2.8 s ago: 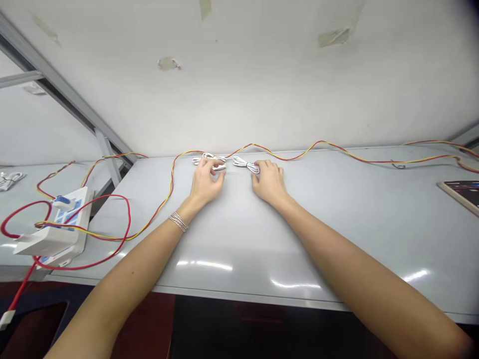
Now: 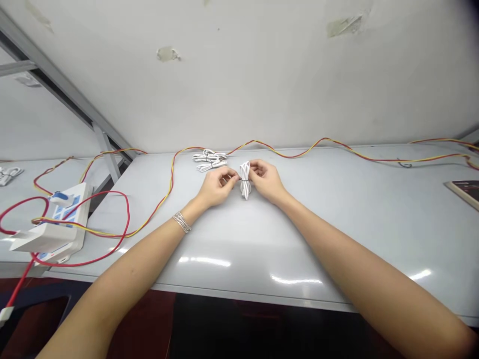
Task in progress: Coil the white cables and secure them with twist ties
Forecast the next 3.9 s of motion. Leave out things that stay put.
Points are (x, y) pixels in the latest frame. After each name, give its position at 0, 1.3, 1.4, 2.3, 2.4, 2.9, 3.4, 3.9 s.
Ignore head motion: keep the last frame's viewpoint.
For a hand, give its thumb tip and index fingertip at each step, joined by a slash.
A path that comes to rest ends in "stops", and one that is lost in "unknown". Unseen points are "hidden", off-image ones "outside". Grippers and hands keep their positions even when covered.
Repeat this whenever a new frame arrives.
coiled white cable: (245, 179) (240, 175) (243, 170) (243, 171) (243, 169) (243, 167) (236, 179) (237, 180)
black twist tie: (244, 181) (238, 176) (237, 176) (231, 172) (231, 171) (228, 168) (225, 169) (228, 158)
left hand: (238, 177)/(238, 179) (236, 171)/(236, 172) (235, 170)/(234, 172) (228, 169)/(228, 171) (228, 170)/(228, 172) (225, 170)/(226, 173) (222, 163)/(222, 167) (221, 164)/(222, 162)
right hand: (243, 170)/(244, 167) (238, 179)/(241, 153) (238, 179)/(242, 153) (239, 175)/(244, 167) (240, 174)/(244, 166) (245, 169)/(250, 164) (237, 183)/(239, 174) (240, 181)/(241, 175)

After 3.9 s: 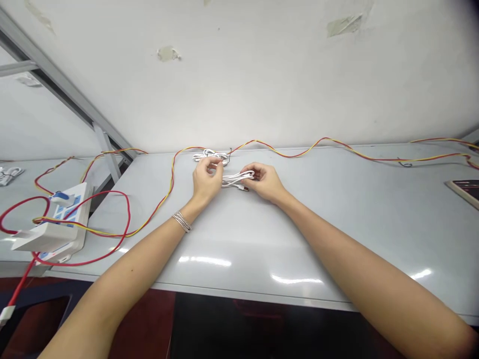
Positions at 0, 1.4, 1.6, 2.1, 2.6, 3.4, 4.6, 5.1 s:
coiled white cable: (237, 179) (238, 167) (238, 168) (232, 168) (239, 169) (237, 171) (236, 177) (235, 176)
black twist tie: (228, 158) hidden (238, 154) stops
left hand: (221, 163)/(222, 162) (237, 170)/(229, 184) (236, 172)/(237, 174) (233, 166)/(235, 158) (235, 172)/(238, 164) (239, 170)/(237, 168) (238, 172)/(236, 165) (236, 168)/(234, 164)
right hand: (240, 181)/(241, 175) (238, 174)/(239, 167) (239, 174)/(237, 162) (237, 174)/(234, 164) (236, 176)/(236, 174) (238, 173)/(233, 168) (238, 178)/(235, 174) (237, 178)/(234, 173)

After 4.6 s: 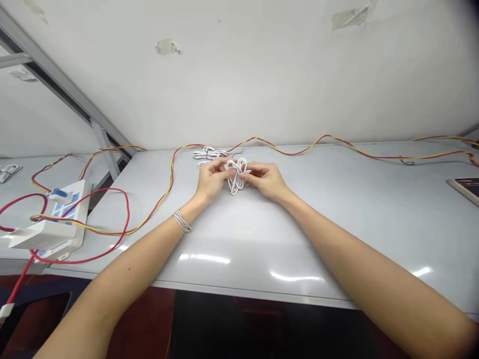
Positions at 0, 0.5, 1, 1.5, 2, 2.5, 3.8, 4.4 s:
left hand: (239, 170)/(236, 163) (237, 165)/(235, 162) (239, 168)/(236, 159) (242, 173)/(235, 154) (236, 171)/(236, 168) (239, 169)/(239, 168) (241, 172)/(234, 163) (242, 172)/(245, 167)
right hand: (238, 176)/(236, 172) (238, 176)/(234, 171) (239, 173)/(236, 168) (238, 176)/(234, 160) (239, 174)/(235, 164) (240, 170)/(246, 169) (237, 173)/(236, 173) (236, 171)/(248, 182)

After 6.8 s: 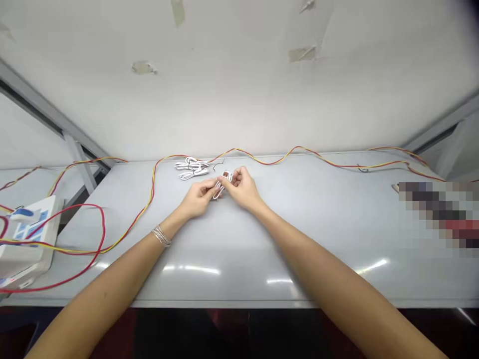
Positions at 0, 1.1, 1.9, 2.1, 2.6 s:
left hand: (223, 188)/(220, 196) (226, 191)/(234, 197) (224, 188)/(225, 189) (224, 191)/(222, 188) (218, 195)/(220, 190)
right hand: (219, 177)/(233, 178) (226, 176)/(230, 186) (228, 168)/(233, 178) (232, 165)/(234, 179) (226, 169)/(229, 182)

